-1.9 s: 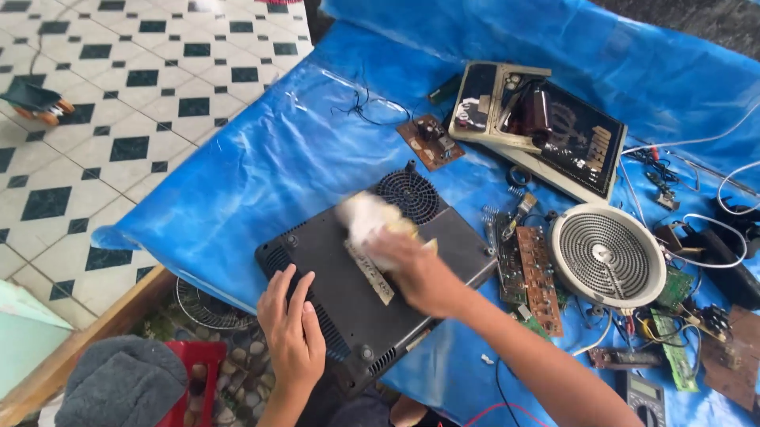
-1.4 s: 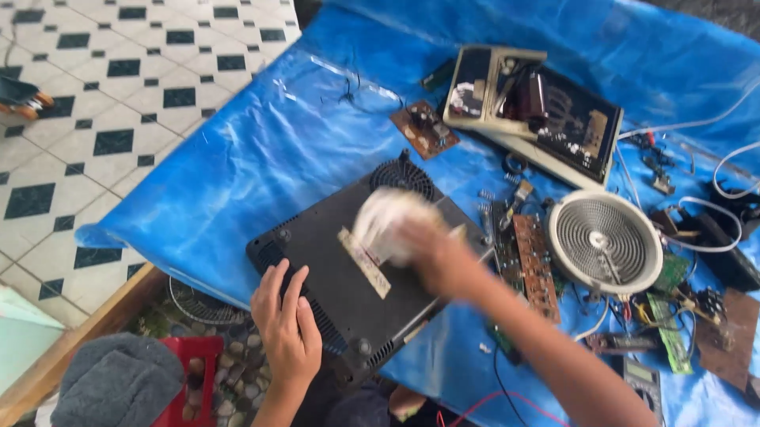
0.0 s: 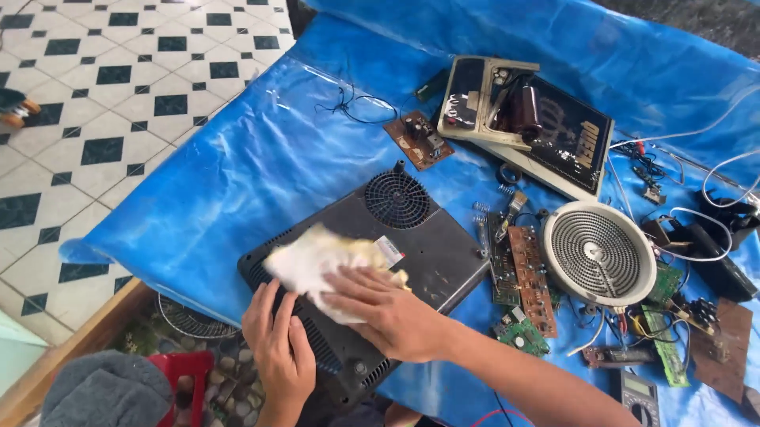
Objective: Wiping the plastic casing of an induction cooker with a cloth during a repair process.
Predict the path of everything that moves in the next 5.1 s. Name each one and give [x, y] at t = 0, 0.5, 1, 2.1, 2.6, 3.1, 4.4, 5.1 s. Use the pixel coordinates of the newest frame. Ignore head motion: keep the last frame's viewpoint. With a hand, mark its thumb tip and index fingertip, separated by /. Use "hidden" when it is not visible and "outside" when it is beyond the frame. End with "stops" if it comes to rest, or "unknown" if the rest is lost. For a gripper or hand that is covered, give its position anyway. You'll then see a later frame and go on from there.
white and yellow cloth: [327, 267] [349, 196] [440, 199] [467, 245] [468, 264] [376, 297] [479, 292] [492, 248]
left hand: [294, 320]/[300, 292] [295, 319]/[301, 290] [292, 324]/[298, 293] [285, 307]/[279, 270] [269, 290]/[262, 258] [259, 335]/[259, 291] [273, 347]/[265, 329] [267, 348]/[300, 400]
right hand: [374, 308]/[335, 284] [376, 219]/[349, 193] [449, 233]/[429, 208] [466, 279]/[465, 254] [467, 303]/[464, 275] [400, 351]/[377, 320] [487, 307]/[487, 294] [500, 272]/[503, 265]

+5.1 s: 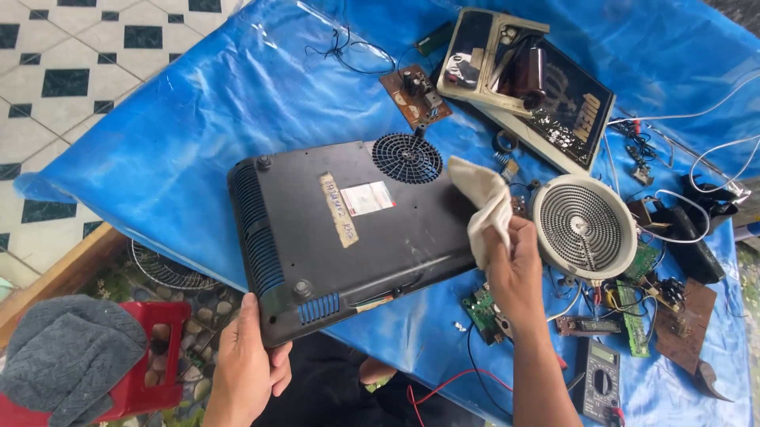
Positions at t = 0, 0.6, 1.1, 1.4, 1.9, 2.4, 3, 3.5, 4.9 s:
black plastic cooker casing: [354, 235] [365, 231] [365, 229] [357, 223] [364, 151] [377, 169] [386, 161] [385, 163] [394, 63]
white and yellow cloth: [486, 208] [400, 233] [385, 241] [472, 186] [471, 88] [314, 144] [412, 117] [424, 108] [699, 30]
left hand: [248, 294]/[281, 345] [254, 290]/[292, 353] [253, 290]/[295, 343] [261, 276]/[303, 337] [296, 244]/[233, 180] [263, 197]/[262, 154] [279, 187]/[278, 148] [284, 189]/[282, 151] [234, 157]/[145, 75]
right hand: [492, 231]/[494, 226] [427, 261]/[440, 237] [403, 291]/[401, 259] [478, 249]/[489, 202] [491, 122]/[488, 95] [335, 206]/[323, 147] [454, 149]/[441, 153] [473, 139]/[456, 126] outside

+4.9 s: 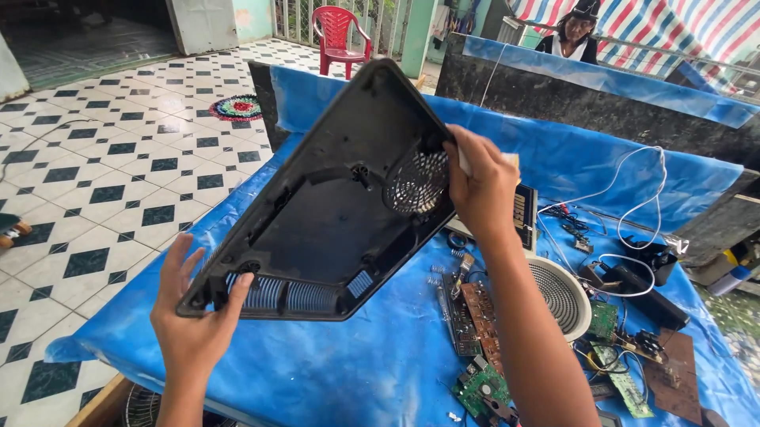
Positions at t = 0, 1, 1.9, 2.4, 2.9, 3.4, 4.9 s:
black plastic cooker casing: [338, 208] [382, 234] [396, 229] [398, 227] [408, 223] [396, 220] [363, 249]
white and yellow cloth: [493, 164] [420, 178] [463, 152] [459, 133] [473, 132] [435, 254] [355, 199]
left hand: [244, 281]/[192, 240] [322, 230]/[326, 235] [336, 250]/[336, 237] [334, 240]/[332, 227] [339, 242]/[337, 229] [325, 223]/[330, 222] [307, 270]/[282, 247]
right hand: [447, 147]/[445, 131] [367, 206]/[341, 178] [433, 176]/[415, 171] [456, 157]/[437, 147] [506, 163]/[492, 142] [443, 226]/[439, 231] [361, 239]/[350, 214]

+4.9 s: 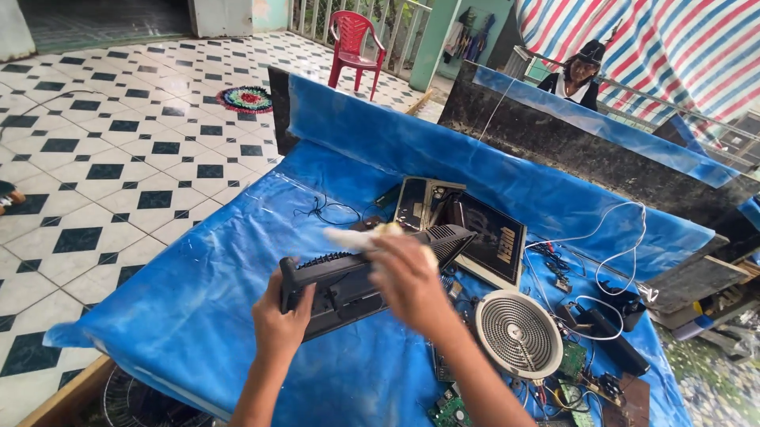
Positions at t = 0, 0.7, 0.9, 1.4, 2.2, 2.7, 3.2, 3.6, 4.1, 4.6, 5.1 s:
black plastic cooker casing: [368, 279] [379, 279] [377, 289] [375, 289] [358, 277] [401, 269] [396, 280] [388, 279] [384, 273] [389, 261] [372, 257]
white and yellow cloth: [370, 240] [333, 267] [393, 249] [395, 246] [450, 240] [434, 198] [415, 226] [415, 209] [476, 210] [399, 277] [426, 284]
left hand: [315, 292]/[295, 269] [313, 302]/[301, 300] [314, 299]/[306, 299] [316, 298]/[306, 304] [294, 281]/[269, 270] [345, 302]/[286, 247] [353, 282]/[341, 266] [346, 271]/[334, 256] [341, 269]/[326, 254] [339, 264]/[324, 251] [329, 251]/[313, 240]
right hand: [371, 275]/[366, 253] [361, 297]/[347, 287] [428, 265]/[414, 269] [415, 271]/[404, 256] [456, 236]/[451, 233] [425, 225]/[421, 214] [409, 251]/[398, 239] [424, 235]/[424, 217] [461, 242]/[460, 243] [380, 294]/[375, 288] [429, 314]/[425, 305]

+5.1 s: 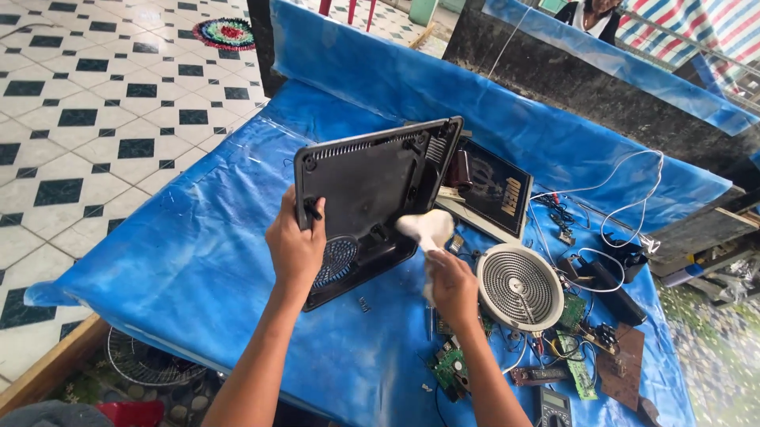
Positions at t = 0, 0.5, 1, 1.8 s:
black plastic cooker casing: [370, 208] [366, 198] [363, 201] [279, 244]
white and yellow cloth: [427, 235] [438, 268] stops
left hand: [322, 200]/[303, 188] [319, 195]/[305, 182] [313, 191]/[299, 180] [225, 199]/[194, 190]
right hand: [431, 266]/[426, 256] [365, 309]/[368, 302] [432, 244]/[435, 233] [359, 263]/[371, 279]

